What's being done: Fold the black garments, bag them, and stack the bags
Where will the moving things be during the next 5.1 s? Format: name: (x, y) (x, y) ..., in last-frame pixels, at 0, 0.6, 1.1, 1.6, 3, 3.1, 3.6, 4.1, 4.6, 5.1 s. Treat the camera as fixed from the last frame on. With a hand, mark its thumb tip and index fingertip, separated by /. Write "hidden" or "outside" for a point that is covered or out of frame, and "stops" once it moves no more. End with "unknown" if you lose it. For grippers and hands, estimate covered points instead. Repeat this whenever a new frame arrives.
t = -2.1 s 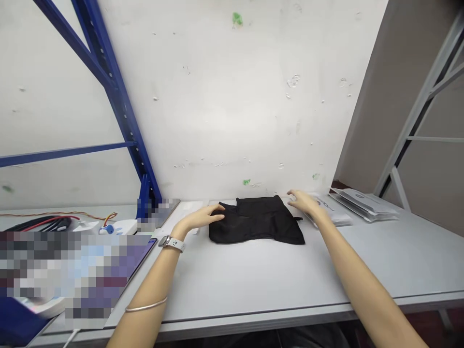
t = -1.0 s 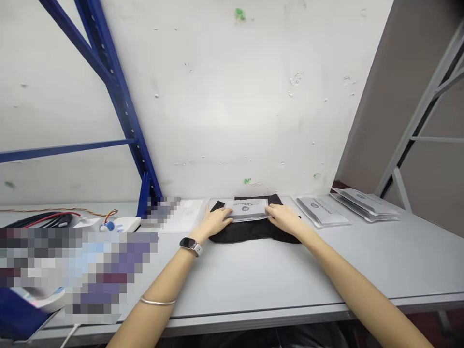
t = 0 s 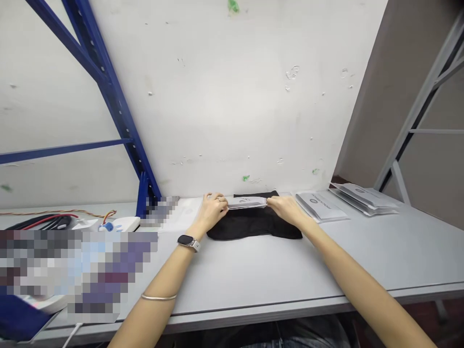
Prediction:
frosted zip bag with logo: (246, 202) (250, 205) (256, 205) (238, 204) (181, 212) stops
black fabric garment: hidden hidden hidden hidden (256, 207) (257, 207) (248, 209) (246, 210) (250, 171) (254, 216)
left hand: (228, 207)/(228, 213) (237, 216)/(236, 217) (249, 210)/(249, 214) (226, 202)/(226, 200) (252, 220)/(255, 202) (256, 222)/(259, 205) (221, 205)/(226, 194) (210, 205)/(207, 204) (210, 172)/(214, 171) (223, 212)/(226, 213)
right hand: (272, 202)/(272, 210) (262, 216)/(260, 218) (263, 213)/(255, 209) unknown

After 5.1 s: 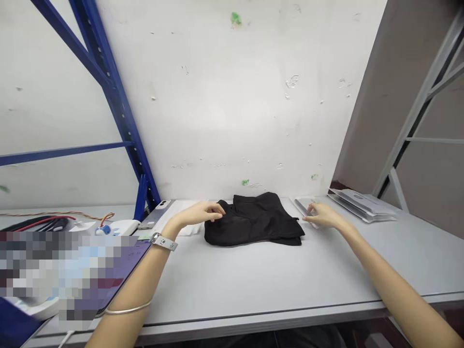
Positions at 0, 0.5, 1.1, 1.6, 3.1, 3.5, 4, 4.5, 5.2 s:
frosted zip bag with logo: (313, 208) (297, 191) (250, 214) (246, 212) (258, 218) stops
left hand: (223, 216)/(225, 217) (228, 212)/(230, 195) (227, 221)/(233, 214) (256, 227)/(253, 231) (228, 216)/(230, 220) (234, 226)/(237, 226) (233, 224)/(235, 224) (234, 226)/(236, 227) (241, 231)/(240, 232)
right hand: (305, 217)/(308, 213) (300, 195)/(298, 197) (268, 226)/(269, 228) (260, 227)/(256, 234) (280, 231)/(278, 229) (268, 231)/(266, 237) (279, 232)/(278, 230) (274, 229)/(273, 226) (262, 230)/(262, 234)

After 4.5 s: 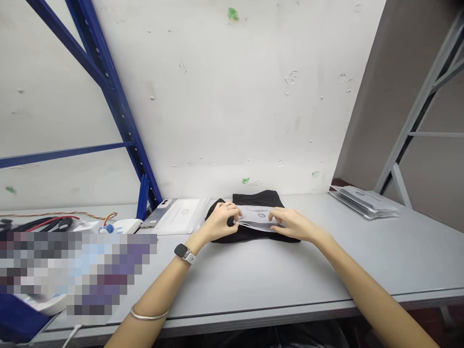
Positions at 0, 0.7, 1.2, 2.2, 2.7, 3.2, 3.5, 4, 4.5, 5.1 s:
frosted zip bag with logo: (258, 217) (259, 217) (259, 218) (245, 224) (208, 201) (179, 214) stops
black fabric garment: hidden hidden hidden (270, 223) (261, 208) (265, 210) (252, 211) (259, 212) (253, 214) (249, 169)
left hand: (234, 224)/(236, 225) (241, 229)/(240, 230) (249, 226)/(248, 229) (238, 211)/(239, 220) (198, 194)/(198, 197) (192, 199)/(189, 194) (228, 202)/(228, 190) (263, 221)/(262, 206) (215, 193)/(219, 187) (208, 160)/(207, 161)
right hand: (275, 227)/(273, 224) (262, 228)/(262, 231) (269, 217)/(266, 222) (275, 216)/(260, 213) (280, 202)/(272, 198) (278, 201)/(271, 195) (268, 201)/(259, 189) (279, 207)/(277, 203) (285, 198)/(288, 196) (286, 148)/(294, 146)

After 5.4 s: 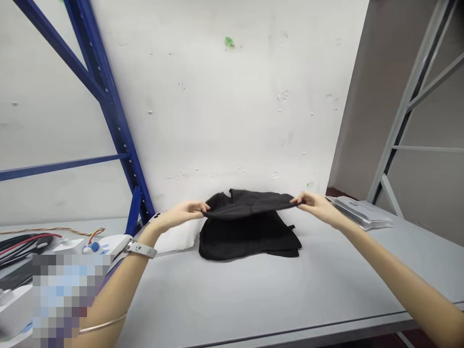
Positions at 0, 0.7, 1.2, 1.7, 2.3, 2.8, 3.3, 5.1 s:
black fabric garment: (249, 204) (251, 229) stops
left hand: (207, 215)/(207, 216) (238, 239)/(237, 224) unknown
right hand: (297, 205)/(301, 205) (254, 236)/(251, 225) unknown

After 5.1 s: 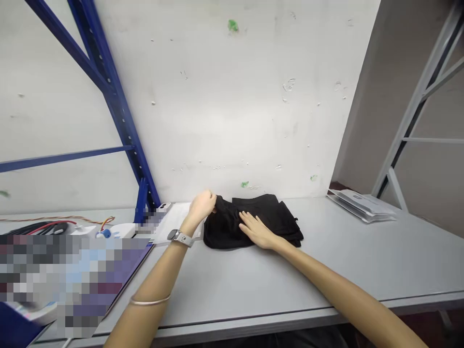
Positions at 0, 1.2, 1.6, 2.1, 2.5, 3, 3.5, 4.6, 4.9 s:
frosted zip bag with logo: (175, 218) (175, 218) (175, 218) (175, 218) (175, 218) (175, 218) (174, 220) (217, 214) (224, 210)
left hand: (213, 195)/(215, 201) (228, 211)/(231, 198) (249, 202)/(250, 194) (249, 222)/(248, 211) (249, 224)/(249, 213) (227, 209)/(223, 199) (196, 218)/(196, 219) (235, 217)/(240, 208) (241, 222)/(245, 214)
right hand: (241, 223)/(240, 212) (253, 219)/(254, 204) (259, 209)/(262, 196) (251, 221)/(251, 210) (251, 224)/(252, 212) (248, 218)/(250, 202) (231, 235)/(236, 214) (239, 230)/(230, 220) (243, 221)/(240, 206)

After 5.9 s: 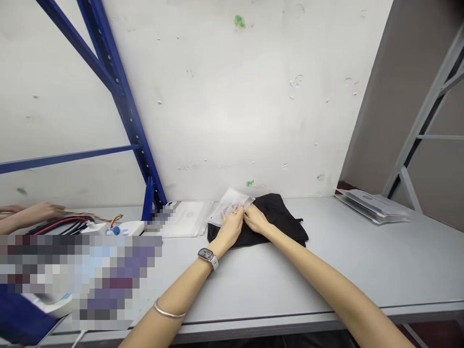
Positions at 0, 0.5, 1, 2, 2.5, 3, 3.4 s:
frosted zip bag with logo: (230, 207) (248, 211) (248, 211) (246, 210) stops
left hand: (240, 216)/(246, 208) (248, 232)/(253, 220) (242, 231)/(244, 233) (242, 229)/(240, 235) (241, 230)/(239, 235) (232, 227)/(233, 231) (230, 226)/(231, 231)
right hand: (243, 213)/(236, 209) (258, 237)/(257, 214) (259, 223)/(251, 216) (251, 225)/(243, 220) (249, 225)/(239, 219) (259, 223)/(246, 216) (253, 221)/(241, 216)

